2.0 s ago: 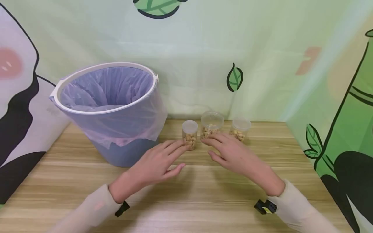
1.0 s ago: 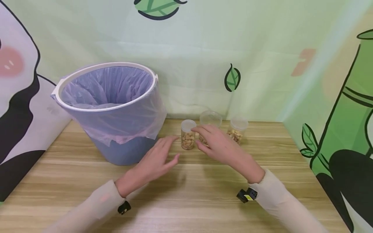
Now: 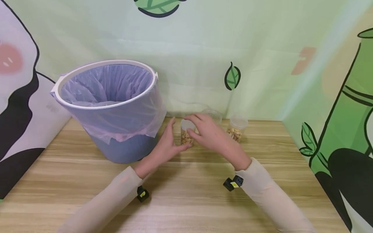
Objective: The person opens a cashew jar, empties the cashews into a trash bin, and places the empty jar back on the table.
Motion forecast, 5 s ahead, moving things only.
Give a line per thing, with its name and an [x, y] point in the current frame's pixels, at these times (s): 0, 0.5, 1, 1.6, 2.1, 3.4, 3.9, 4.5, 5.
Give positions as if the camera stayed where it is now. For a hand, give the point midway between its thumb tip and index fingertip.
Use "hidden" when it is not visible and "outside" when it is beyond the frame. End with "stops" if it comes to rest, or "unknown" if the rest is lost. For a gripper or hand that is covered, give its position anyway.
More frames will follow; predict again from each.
clear plastic cashew jar: [186, 135] [185, 134] [185, 135] [185, 136] hidden [185, 142] stops
round translucent jar lid: [187, 124] [187, 123] [186, 124] [184, 124] hidden [184, 134] stops
left hand: [181, 129] [184, 128] [187, 129] [190, 134] [187, 139] [189, 146] [189, 146] [190, 148] [187, 149]
right hand: [184, 123] [181, 120] [180, 122] [179, 120] [180, 127] [176, 136] [176, 136] [176, 126] [178, 136]

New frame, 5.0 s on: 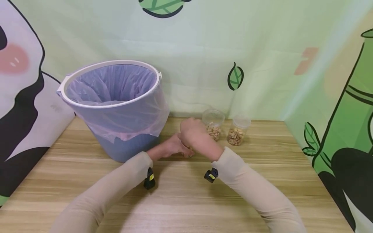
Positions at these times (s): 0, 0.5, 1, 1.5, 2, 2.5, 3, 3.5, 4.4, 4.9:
round translucent jar lid: [186, 133] [186, 133] [186, 133] [186, 133] [187, 132] [187, 131] [187, 131] [186, 130] [195, 130] [204, 136]
right hand: [181, 135] [179, 132] [181, 134] [186, 135] [183, 132] [180, 130] [182, 134] [182, 130] [190, 130] [198, 136]

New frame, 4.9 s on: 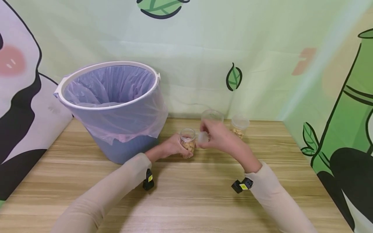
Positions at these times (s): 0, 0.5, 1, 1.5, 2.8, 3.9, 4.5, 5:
clear plastic cashew jar: [188, 141] [188, 141] [188, 141] [188, 141] [183, 146] [171, 154] [162, 147] [157, 139]
round translucent jar lid: [203, 137] [204, 150] [205, 154] [208, 157] stops
left hand: [191, 147] [191, 147] [191, 147] [191, 147] [188, 149] [179, 156] [170, 144] [164, 135]
right hand: [197, 137] [198, 149] [199, 153] [202, 155] [197, 153] [182, 129] [173, 116] [169, 105]

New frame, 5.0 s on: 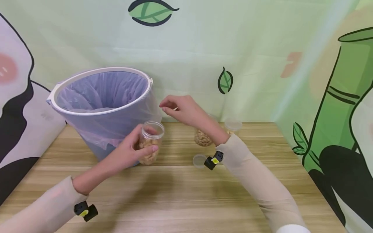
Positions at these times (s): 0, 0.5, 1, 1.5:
clear plastic cashew jar: [150, 142] [141, 135] [116, 113] [82, 74]
left hand: [157, 138] [149, 132] [126, 113] [97, 78]
right hand: [162, 109] [153, 98] [146, 96] [147, 97]

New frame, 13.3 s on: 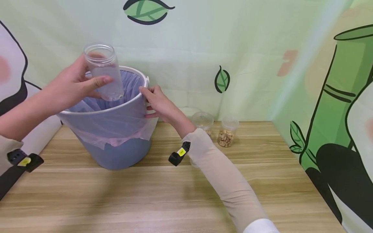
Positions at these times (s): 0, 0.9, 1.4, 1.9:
clear plastic cashew jar: [105, 72] [121, 85] [142, 113] [160, 131]
left hand: [115, 72] [130, 87] [150, 113] [165, 130]
right hand: [145, 93] [156, 105] [171, 116] [184, 130]

